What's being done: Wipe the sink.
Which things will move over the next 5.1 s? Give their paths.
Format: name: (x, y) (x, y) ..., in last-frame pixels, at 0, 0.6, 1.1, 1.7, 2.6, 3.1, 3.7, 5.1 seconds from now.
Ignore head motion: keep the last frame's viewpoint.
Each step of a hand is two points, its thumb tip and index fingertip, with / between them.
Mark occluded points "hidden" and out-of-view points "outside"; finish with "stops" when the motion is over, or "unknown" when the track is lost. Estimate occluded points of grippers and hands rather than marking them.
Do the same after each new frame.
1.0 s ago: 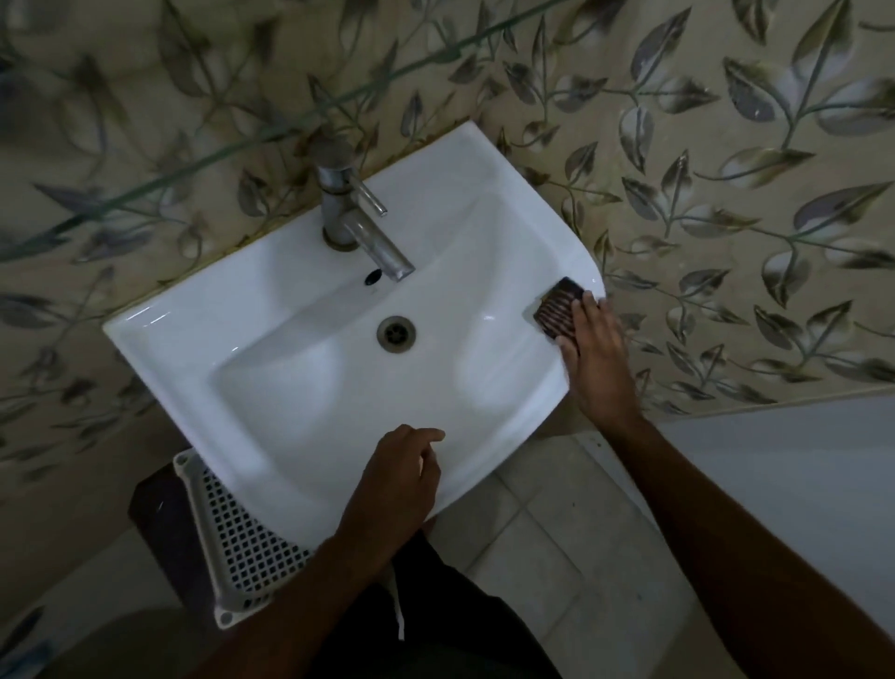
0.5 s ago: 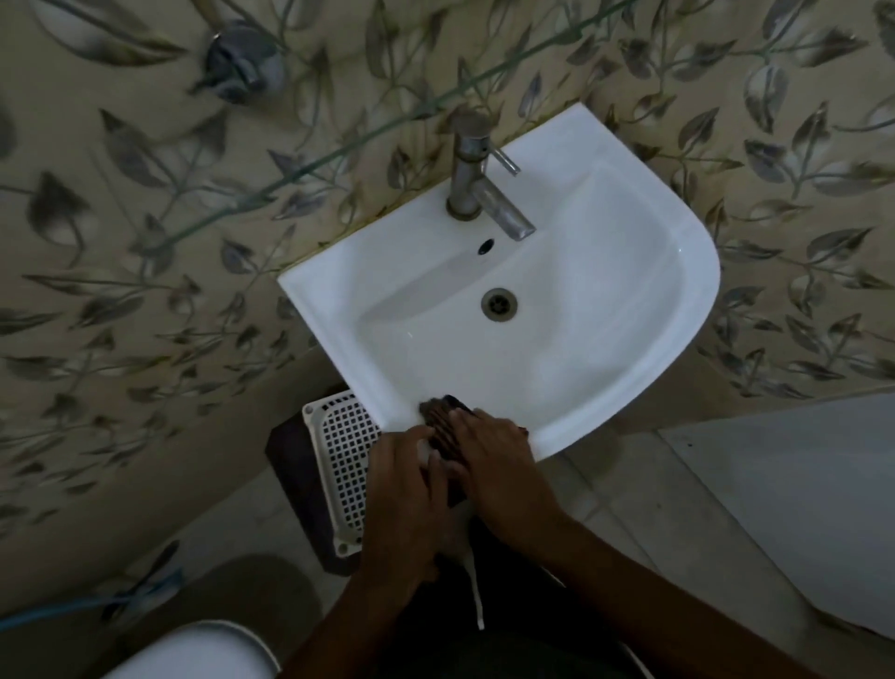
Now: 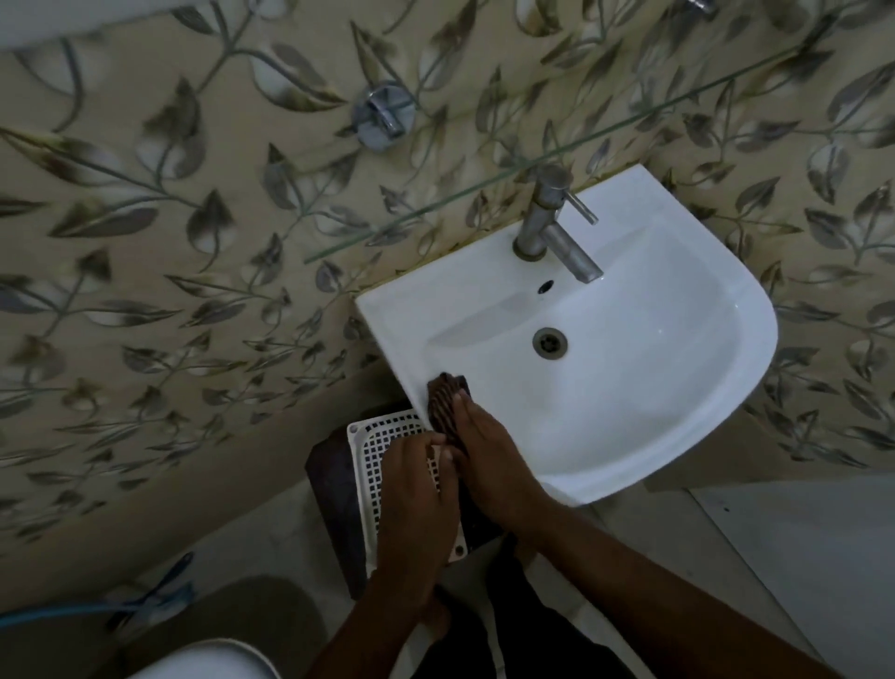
dark striped rag: (446, 400) (386, 324) (469, 396) (488, 350) (583, 318) (664, 208) (563, 209) (575, 181)
left hand: (441, 448)/(445, 444) (412, 385)/(399, 366) (451, 403)/(456, 394) (473, 379)/(478, 359) (580, 366)/(570, 344) (588, 357)/(579, 337) (538, 328)/(528, 293) (531, 338)/(537, 307)
right hand: (447, 442)/(457, 391) (396, 365)/(397, 319) (468, 418)/(468, 380) (476, 375)/(491, 345) (611, 334)/(587, 310) (686, 238)/(685, 199) (578, 248)/(571, 213) (583, 204)/(584, 182)

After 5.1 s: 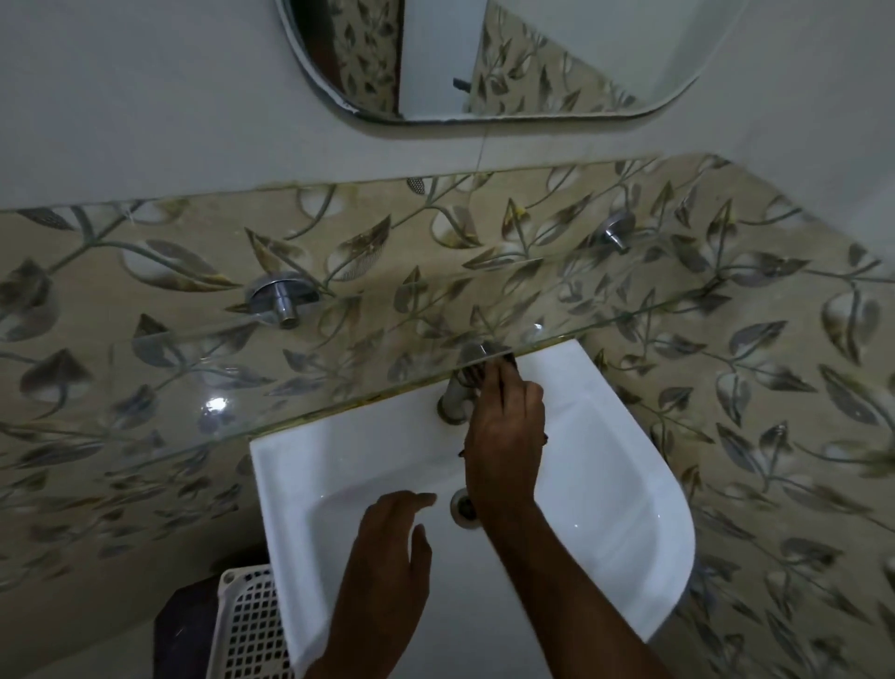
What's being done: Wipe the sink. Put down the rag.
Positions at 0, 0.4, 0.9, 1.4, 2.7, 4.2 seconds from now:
dark striped rag: (489, 370) (485, 365) (476, 419) (492, 478) (483, 495) outside
left hand: (422, 531)/(433, 496) (441, 543)/(454, 509) (438, 526)/(449, 495) (442, 523)/(453, 494) (313, 546)/(318, 508) outside/(195, 665)
right hand: (493, 394)/(498, 371) (469, 384)/(465, 376) (470, 456)/(456, 446) (506, 452)/(485, 450) (496, 487)/(474, 465) outside

